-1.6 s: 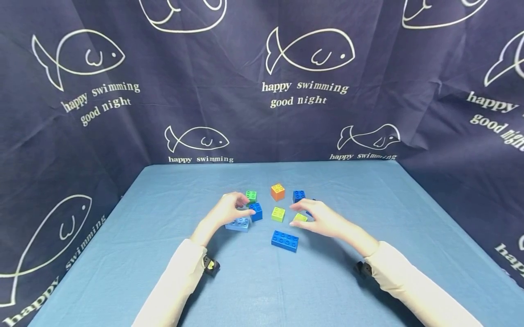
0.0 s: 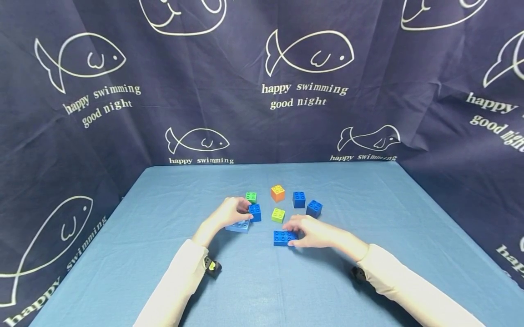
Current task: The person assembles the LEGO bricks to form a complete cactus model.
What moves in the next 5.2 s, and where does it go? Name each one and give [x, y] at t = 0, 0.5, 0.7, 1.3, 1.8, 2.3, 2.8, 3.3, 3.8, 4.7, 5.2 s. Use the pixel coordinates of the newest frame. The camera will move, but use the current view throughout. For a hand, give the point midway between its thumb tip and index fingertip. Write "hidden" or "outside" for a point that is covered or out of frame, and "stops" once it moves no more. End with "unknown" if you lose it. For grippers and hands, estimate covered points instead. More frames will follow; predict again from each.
small blue square brick: [255, 213] [255, 213] [254, 212] [254, 213] [258, 213] [263, 213] [269, 219] [276, 227] [277, 229] [277, 234] [278, 236]
long dark blue brick: [286, 238] [287, 238] [287, 238] [293, 229] [300, 218] [304, 213] [304, 215] [300, 217] [296, 219] [286, 222] [284, 224]
left hand: [256, 212] [257, 212] [256, 211] [256, 212] [260, 211] [265, 211] [271, 219] [277, 226] [278, 229] stops
right hand: [291, 239] [292, 242] [292, 241] [298, 231] [306, 219] [310, 213] [309, 215] [306, 219] [301, 220] [291, 223] [288, 225]

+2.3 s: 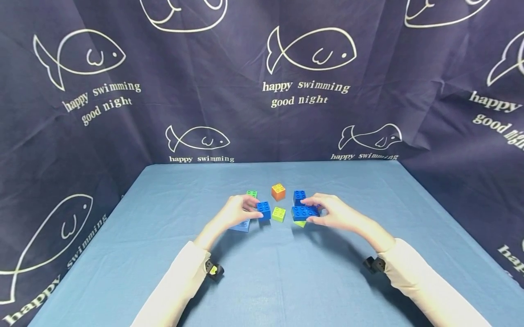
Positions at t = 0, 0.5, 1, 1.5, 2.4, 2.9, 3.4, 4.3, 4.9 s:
small blue square brick: [264, 212] [270, 218] [276, 226] [278, 228] [278, 233] stops
long dark blue brick: [305, 213] [305, 214] [301, 217] [297, 218] [287, 221] stops
left hand: [266, 210] [272, 218] [277, 225] [279, 228] [278, 230] stops
right hand: [311, 212] [310, 214] [307, 218] [302, 219] [292, 223] [289, 224] stops

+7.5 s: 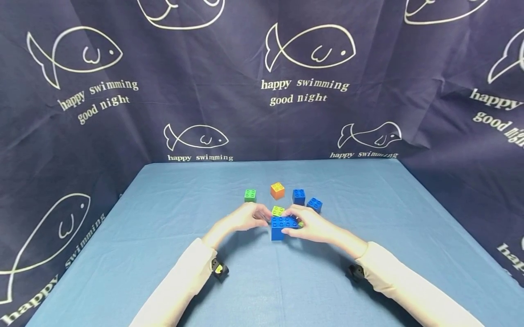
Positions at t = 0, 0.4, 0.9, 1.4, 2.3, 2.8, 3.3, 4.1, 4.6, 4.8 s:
left hand: [274, 223] [277, 212] [279, 207] [281, 209] [281, 212] [280, 212] [279, 214] [278, 214] [276, 209] [277, 208]

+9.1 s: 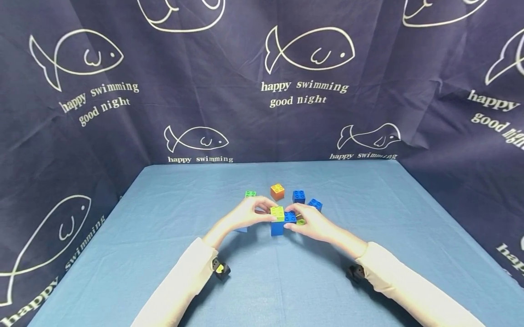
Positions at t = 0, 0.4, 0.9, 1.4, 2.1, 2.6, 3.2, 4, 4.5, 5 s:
left hand: [282, 215] [282, 214] [282, 215] [282, 215] [280, 215] [278, 215] [278, 216] [277, 215] [260, 215] [250, 219]

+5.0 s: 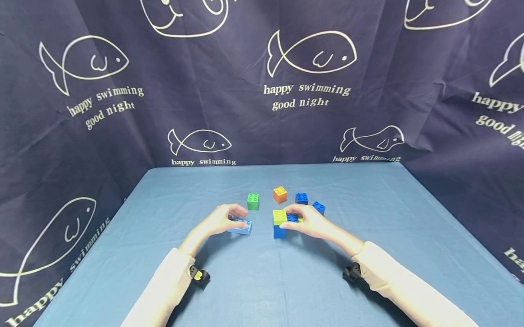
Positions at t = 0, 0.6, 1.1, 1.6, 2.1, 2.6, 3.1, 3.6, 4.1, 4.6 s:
long light blue brick: [240, 227] [240, 226] [244, 226] [245, 225] [245, 225] [245, 225] [247, 221] [248, 217] [250, 215] [251, 212]

